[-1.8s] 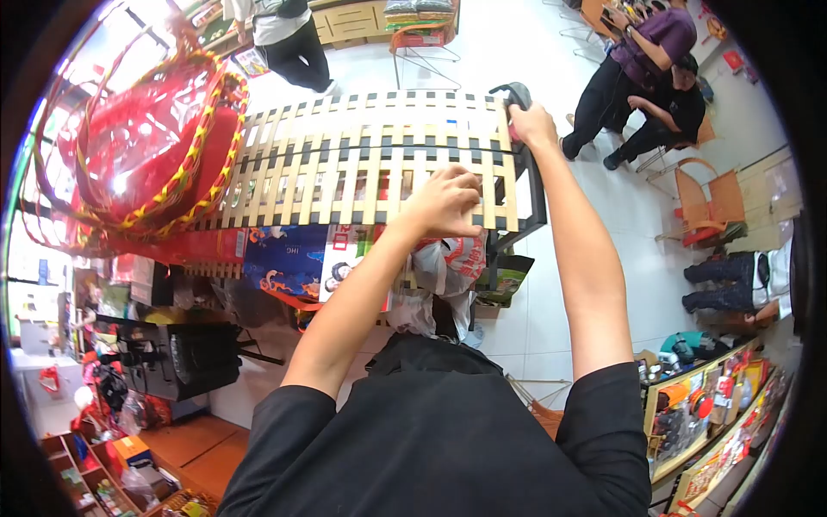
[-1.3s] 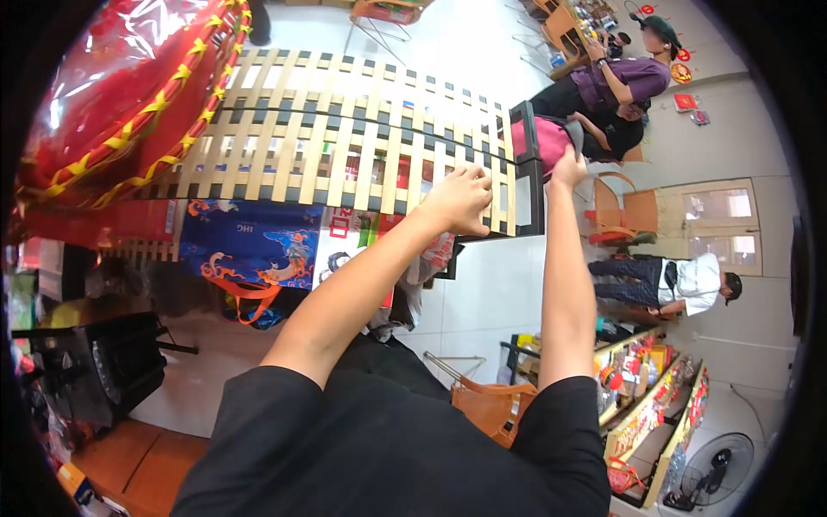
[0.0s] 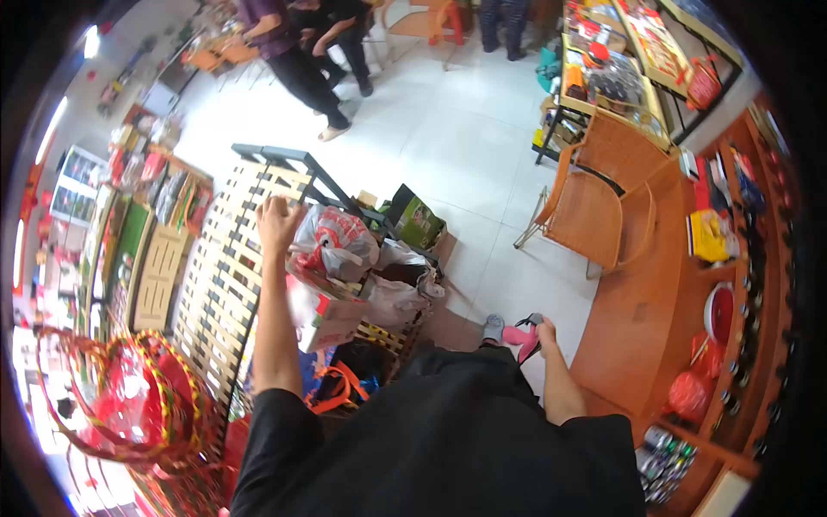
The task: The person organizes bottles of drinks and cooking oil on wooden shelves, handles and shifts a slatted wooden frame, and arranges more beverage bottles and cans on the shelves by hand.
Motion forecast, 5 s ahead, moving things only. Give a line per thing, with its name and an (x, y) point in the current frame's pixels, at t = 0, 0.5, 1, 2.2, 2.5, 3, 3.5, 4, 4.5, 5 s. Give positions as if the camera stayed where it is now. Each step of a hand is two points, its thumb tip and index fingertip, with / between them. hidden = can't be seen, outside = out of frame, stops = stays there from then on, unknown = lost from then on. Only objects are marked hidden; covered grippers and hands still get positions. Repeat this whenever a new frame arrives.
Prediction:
pink and gray cloth: (523, 337) (520, 403) (529, 429) hidden hidden outside outside outside hidden outside
left hand: (297, 207)/(283, 204) (288, 203)/(286, 195) (287, 194)/(285, 184) unknown
right hand: (537, 330)/(536, 313) (542, 387)/(545, 384) (548, 435)/(551, 432) outside/(437, 512) (434, 502)/(432, 497) outside outside outside outside outside

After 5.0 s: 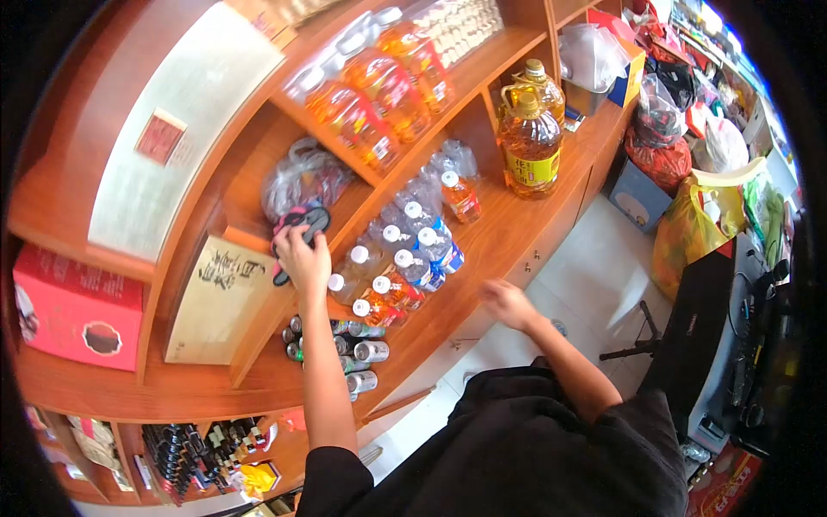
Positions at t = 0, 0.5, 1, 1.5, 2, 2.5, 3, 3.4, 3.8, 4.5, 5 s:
pink and gray cloth: (300, 229) (301, 228) (300, 236) (295, 234) (297, 234) (295, 246) (300, 240) (311, 218) stops
left hand: (317, 234)/(305, 228) (310, 236)/(305, 234) (303, 245)/(307, 245) (302, 241)/(300, 239) (300, 243)/(299, 242) (298, 245)/(294, 247) (319, 221)/(303, 221) (352, 226)/(342, 213) (435, 174)/(435, 169) (461, 191)/(435, 180) (489, 178)/(473, 175)
right hand: (489, 302)/(482, 289) (623, 366)/(620, 368) (602, 316)/(599, 316) (589, 294)/(589, 298) (534, 36)/(472, 73) (534, 11)/outside (629, 4)/outside outside (479, 126)/(475, 135) (483, 217)/(475, 202) (481, 214)/(489, 212)

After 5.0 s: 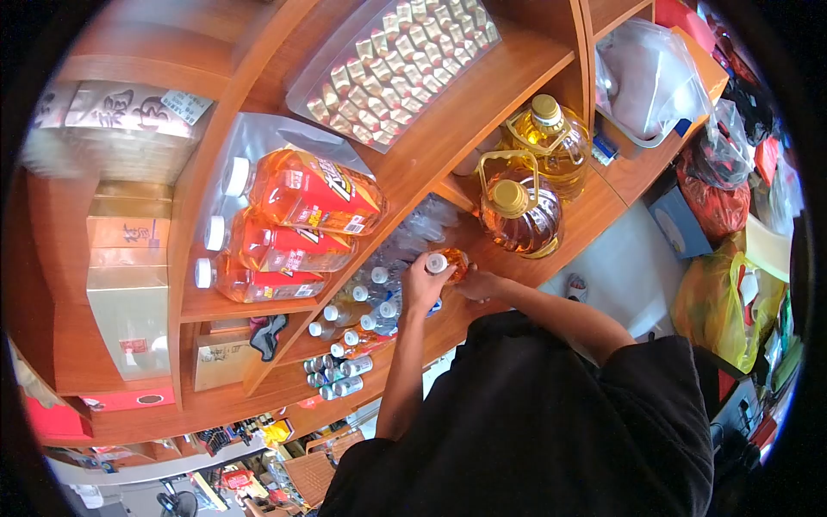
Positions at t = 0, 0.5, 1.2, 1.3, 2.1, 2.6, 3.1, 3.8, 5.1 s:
red-label iced tea bottle: (447, 265) (461, 276) (392, 198) (388, 179) (365, 124) (366, 126) (367, 127) (373, 159) (353, 138)
left hand: (453, 267)/(438, 256) (475, 295)/(463, 260) (371, 187)/(309, 155) (348, 158)/(295, 132) (337, 100)/(318, 88) (342, 104)/(321, 86) (353, 110)/(324, 86) outside/(303, 496) (382, 307)/(374, 302)
right hand: (448, 290)/(466, 274) (457, 307)/(465, 278) (432, 241)/(448, 193) (428, 220)/(442, 170) (413, 175)/(398, 120) (404, 176)/(402, 125) (405, 177)/(397, 120) (396, 174)/(394, 145) (401, 165)/(401, 131)

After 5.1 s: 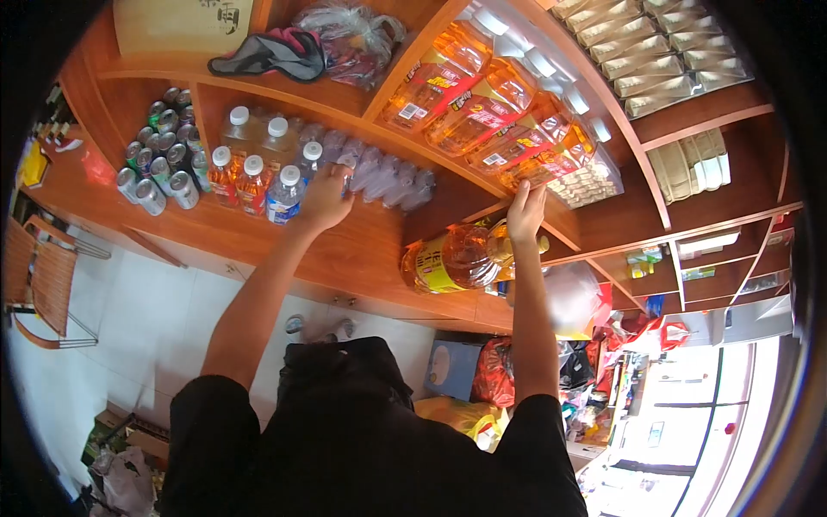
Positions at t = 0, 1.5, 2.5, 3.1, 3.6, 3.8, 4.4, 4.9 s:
clear blue-label drink bottle: hidden (362, 238) (389, 258) (384, 280) (422, 304) (509, 297) (583, 196) (572, 180)
left hand: (349, 187)/(348, 177) (380, 235)/(376, 228) (404, 260)/(402, 248) (398, 283)/(389, 260) (421, 302)/(406, 275) (513, 304)/(507, 251) (563, 243)/(575, 207) (549, 255)/(554, 221)
right hand: (524, 181)/(536, 174) (340, 260)/(363, 241) (363, 274)/(387, 264) (363, 296)/(390, 280) (444, 343)/(431, 300) (519, 337)/(511, 293) (575, 226)/(577, 193) (570, 213)/(569, 181)

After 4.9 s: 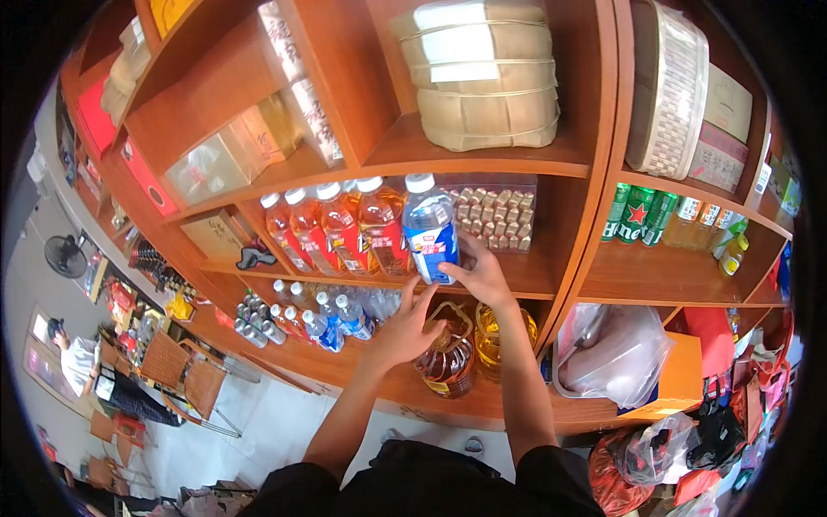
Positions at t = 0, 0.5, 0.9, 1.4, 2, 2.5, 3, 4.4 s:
clear blue-label drink bottle: (323, 331) (323, 331) (323, 331) (323, 331) (330, 340) (341, 353) (369, 372) (371, 373)
left hand: (443, 323)/(435, 285) (362, 358)/(367, 336) (306, 363)/(305, 347) (318, 350)/(304, 332) (332, 359)/(321, 339) (348, 366)/(327, 345) (384, 389)/(371, 377) (384, 390)/(366, 366)
right hand: (440, 266)/(453, 231) (464, 260)/(464, 236) (466, 266)/(457, 273) (295, 320)/(296, 306) (314, 336)/(320, 323) (337, 365)/(340, 353) (357, 366)/(363, 350) (368, 396)/(375, 352)

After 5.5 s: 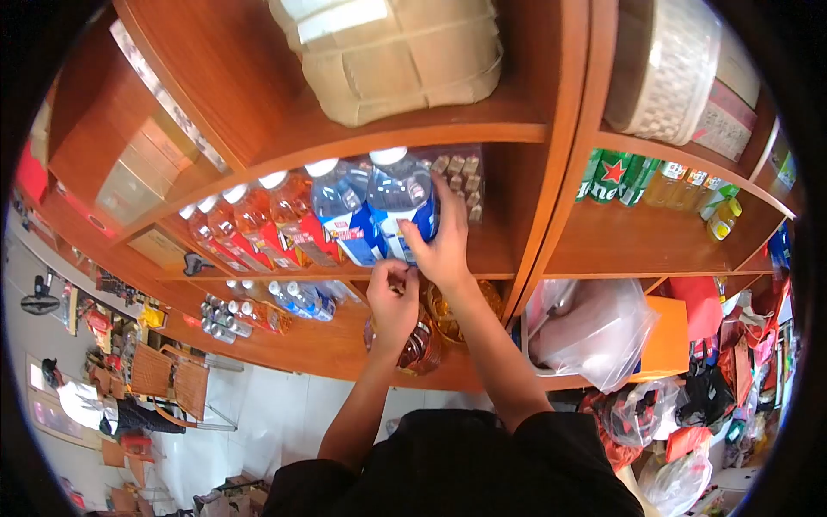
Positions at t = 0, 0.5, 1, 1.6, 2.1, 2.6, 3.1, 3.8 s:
clear blue-label drink bottle: (403, 207) (406, 204) (410, 206) (430, 207) (402, 216) stops
left hand: (413, 270)/(405, 269) (412, 278)/(405, 269) (380, 313)/(382, 300) (154, 488)/(139, 470) outside/(140, 515) outside (337, 437)/(334, 422) (308, 371)/(315, 370)
right hand: (399, 223)/(436, 176) (399, 222)/(437, 177) (410, 214)/(439, 176) (431, 214)/(458, 202) (303, 314)/(293, 311) (358, 435)/(352, 419) (423, 412)/(423, 406) (284, 308)/(291, 287)

